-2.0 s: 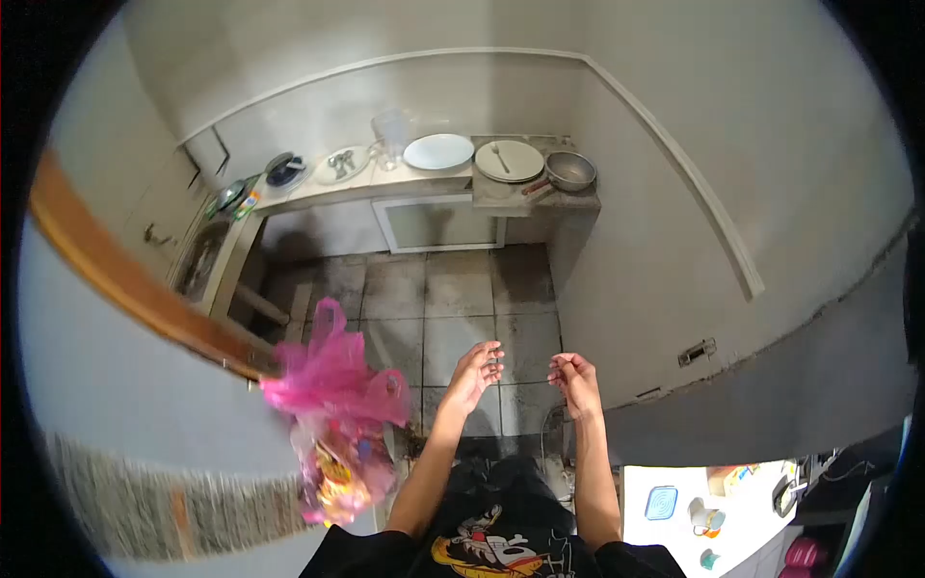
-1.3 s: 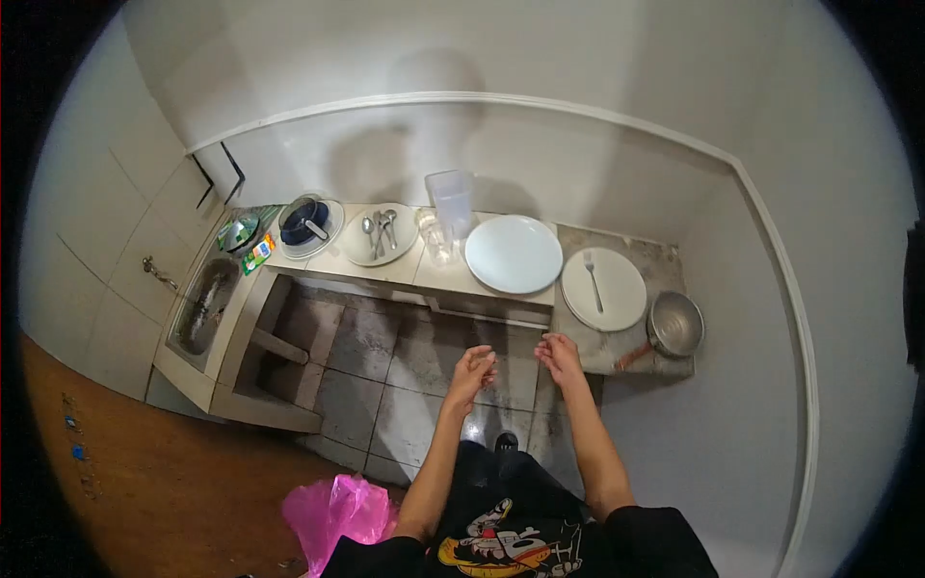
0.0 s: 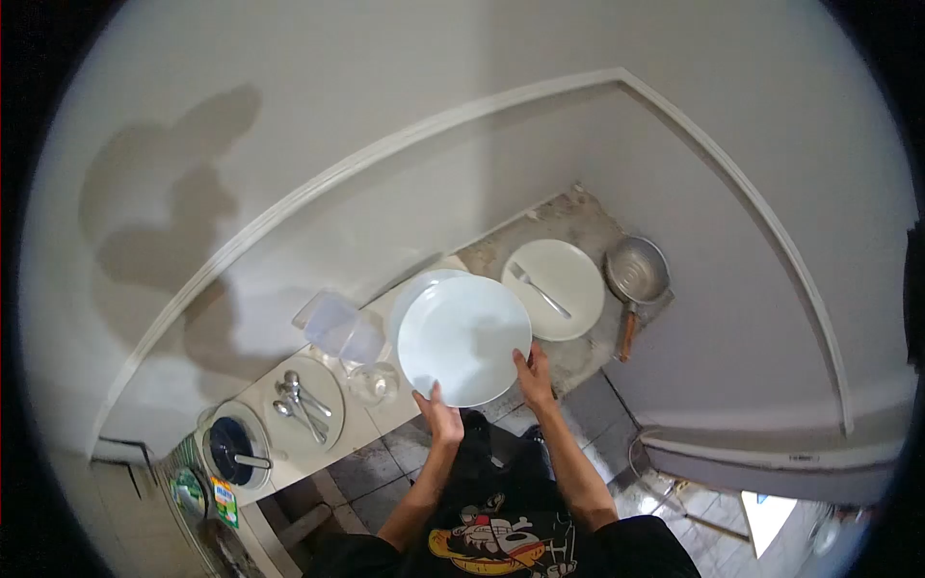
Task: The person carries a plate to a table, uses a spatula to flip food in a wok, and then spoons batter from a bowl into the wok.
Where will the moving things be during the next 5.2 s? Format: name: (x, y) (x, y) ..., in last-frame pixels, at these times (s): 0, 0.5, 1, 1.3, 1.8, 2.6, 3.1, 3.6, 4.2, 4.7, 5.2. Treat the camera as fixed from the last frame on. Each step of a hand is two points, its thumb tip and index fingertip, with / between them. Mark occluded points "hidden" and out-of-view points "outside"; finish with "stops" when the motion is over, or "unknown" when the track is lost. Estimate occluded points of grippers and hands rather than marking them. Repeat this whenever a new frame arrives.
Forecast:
large white plate: (464, 341) (648, 407) (741, 540) (746, 567) outside hidden (805, 576) (832, 533) (852, 474) (866, 435) (876, 399)
left hand: (432, 382)/(427, 375) (581, 364)/(599, 365) (742, 498)/(739, 502) (759, 526)/(753, 536) (775, 556)/(767, 565) outside (812, 559)/(809, 563) (835, 521)/(834, 522) (853, 466)/(852, 464) (868, 421)/(867, 423) (877, 383)/(874, 386)
right hand: (515, 352)/(514, 341) (690, 441)/(687, 433) (736, 570)/(737, 563) outside outside unknown

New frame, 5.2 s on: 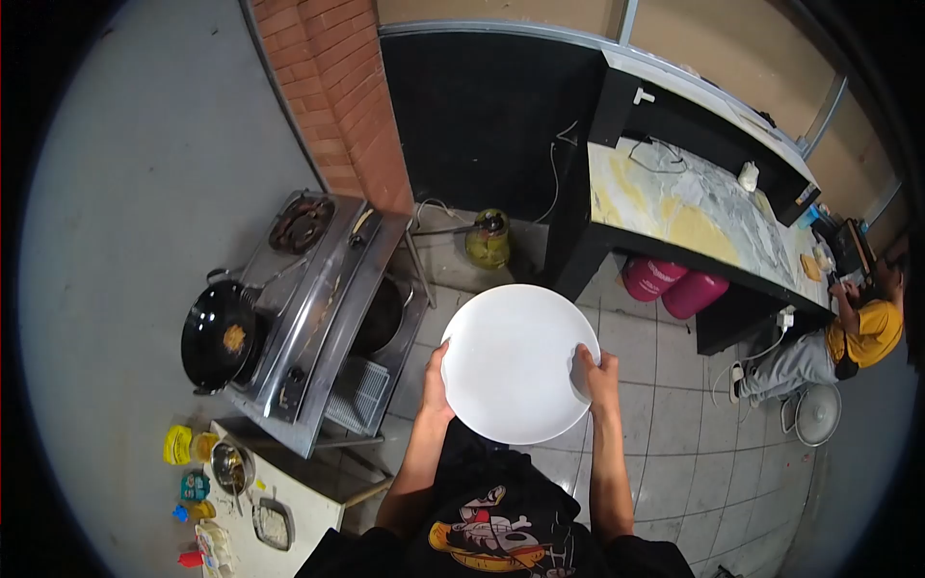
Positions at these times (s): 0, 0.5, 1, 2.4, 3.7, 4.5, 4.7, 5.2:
large white plate: (520, 364) (536, 238) (466, 212) (338, 497) (292, 531) (283, 529) stops
left hand: (441, 341)/(471, 337) (475, 211)/(491, 222) (412, 219)/(425, 233) (334, 548)/(350, 535) (294, 563)/(305, 564) (290, 560)/(304, 567) (288, 560)/(302, 565) (265, 527)/(267, 528)
right hand: (582, 344)/(577, 354) (586, 223)/(582, 233) (492, 175)/(490, 184) (316, 448)/(319, 450) (279, 498)/(280, 492) (290, 490)/(287, 482) (303, 493)/(304, 485) (296, 351)/(299, 353)

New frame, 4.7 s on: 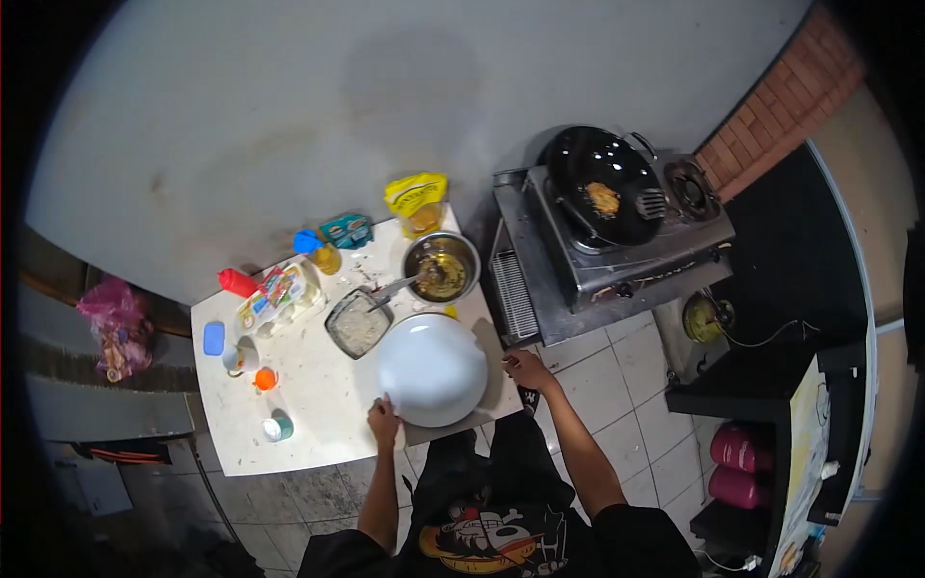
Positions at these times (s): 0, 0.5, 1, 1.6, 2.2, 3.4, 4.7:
slotted metal spatula: (662, 205) (662, 205) (662, 205) (667, 187) (649, 173) stops
left hand: (387, 395)/(392, 408) (439, 362)/(442, 366) (588, 241)/(578, 239) (574, 215)/(565, 222) (576, 215)/(561, 220) (572, 219)/(559, 222) (581, 221)/(570, 221)
right hand: (506, 365)/(507, 358) (665, 286)/(660, 288) (681, 230)/(682, 212) (701, 205)/(705, 194) (671, 152)/(673, 159) (663, 131)/(668, 145) (670, 131)/(674, 145)

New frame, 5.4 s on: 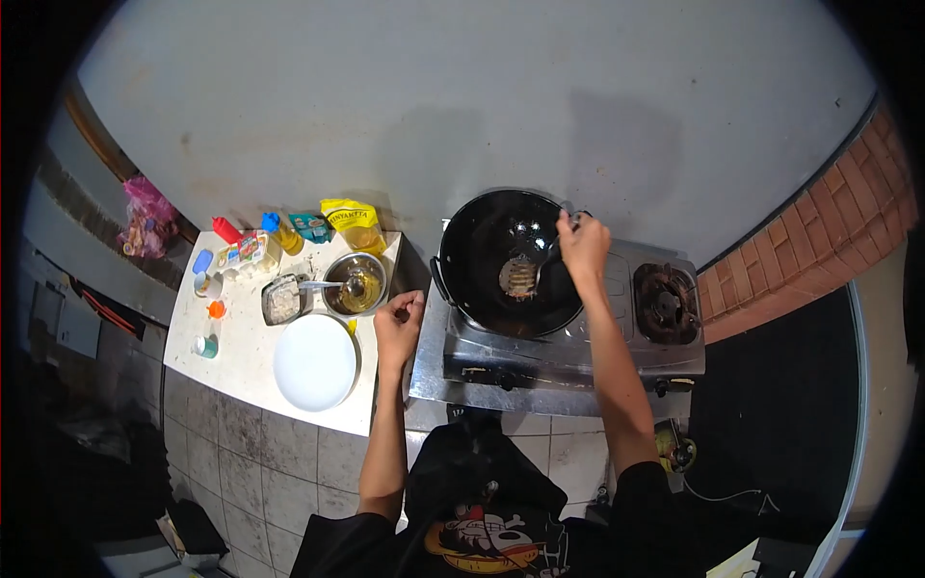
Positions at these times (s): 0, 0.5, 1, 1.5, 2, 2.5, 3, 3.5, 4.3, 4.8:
slotted metal spatula: (532, 273) (576, 269) (562, 272) (553, 270) (535, 260) (533, 275) (523, 277) (530, 263) (517, 262) (506, 266)
golden fried fritter: (517, 277) (528, 284) (519, 283) (504, 280) (493, 274) (477, 276) (476, 276) (475, 261) (468, 259) (452, 256)
left hand: (422, 298)/(419, 295) (434, 337)/(433, 331) (412, 341)/(413, 334) (409, 337)/(412, 333) (414, 343)/(416, 336) (412, 344)/(415, 336) (405, 346)/(408, 339) (407, 345)/(408, 338) (400, 344)/(402, 337) (342, 308)/(344, 306)
right hand: (564, 212)/(572, 227) (610, 219)/(616, 226) (581, 217)/(588, 227) (591, 220)/(599, 234) (587, 219)/(590, 238) (567, 231)/(573, 247) (565, 230)/(569, 246) (585, 222)/(583, 240) (573, 223)/(567, 238) (573, 235)/(565, 250)

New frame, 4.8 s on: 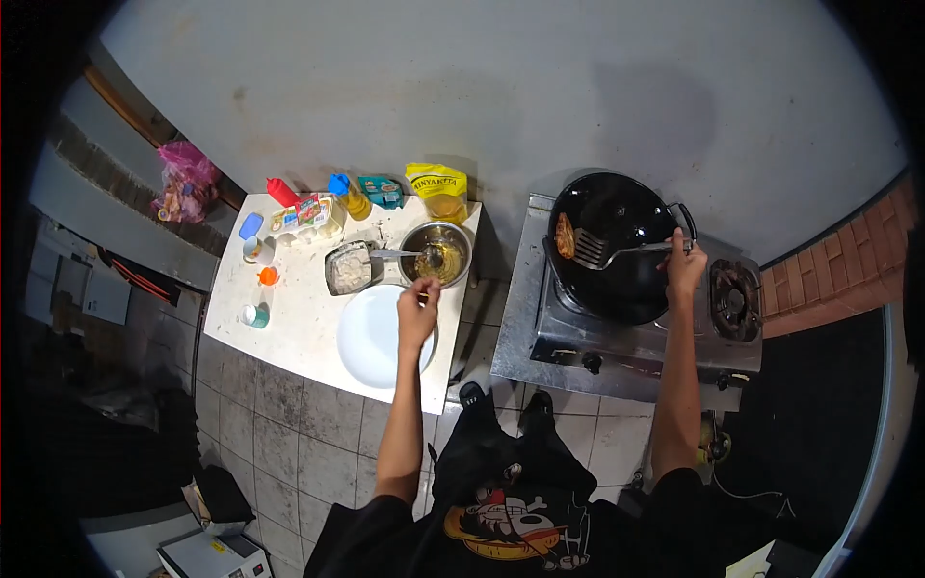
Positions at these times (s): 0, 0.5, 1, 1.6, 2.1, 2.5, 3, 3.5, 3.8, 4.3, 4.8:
small metal ladle: (406, 253) (418, 254) (424, 245) (418, 247) (419, 260) (419, 257) (422, 261) (441, 267) (440, 263) (439, 260) (418, 256)
left hand: (439, 283)/(438, 280) (400, 258)/(400, 255) (401, 249)/(402, 249) (399, 252)/(395, 249) (405, 276)/(406, 259) (405, 277)/(406, 274) (411, 279)/(410, 266) (419, 287)/(421, 278) (417, 275)/(416, 273) (416, 272)/(419, 271) (404, 282)/(407, 259)
right hand: (678, 228)/(668, 242) (677, 249)/(667, 259) (677, 259)/(663, 268) (678, 268)/(665, 274) (675, 263)/(663, 270) (675, 260)/(663, 268) stops

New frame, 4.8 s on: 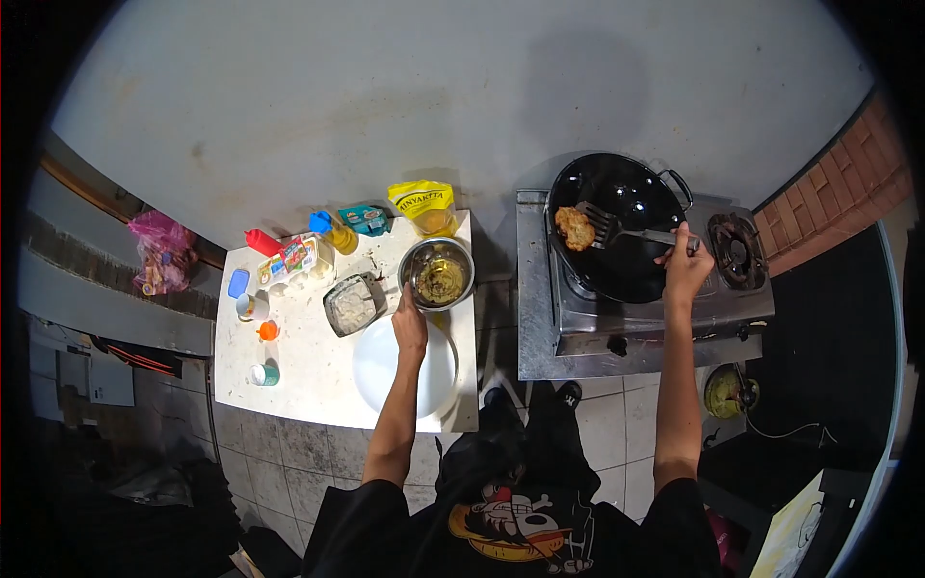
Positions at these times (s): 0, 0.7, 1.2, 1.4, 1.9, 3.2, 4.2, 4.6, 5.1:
slotted metal spatula: (623, 233) (622, 233) (622, 232) (622, 232) (622, 232) (621, 232) (618, 240) (636, 237) (538, 216)
golden fried fritter: (574, 228) (575, 229) (576, 228) (575, 228) (575, 228) (575, 227) (573, 230) (590, 225) (479, 218)
small metal ladle: (419, 279) (421, 277) (425, 273) (427, 273) (426, 274) (440, 272) stops
right hand: (683, 224)/(671, 235) (683, 224)/(670, 233) (683, 222)/(670, 231) (682, 223)/(669, 232) (683, 223)/(670, 232) (681, 220)/(668, 230) (686, 229)/(673, 239) (708, 229)/(694, 238) (629, 180)/(614, 198)

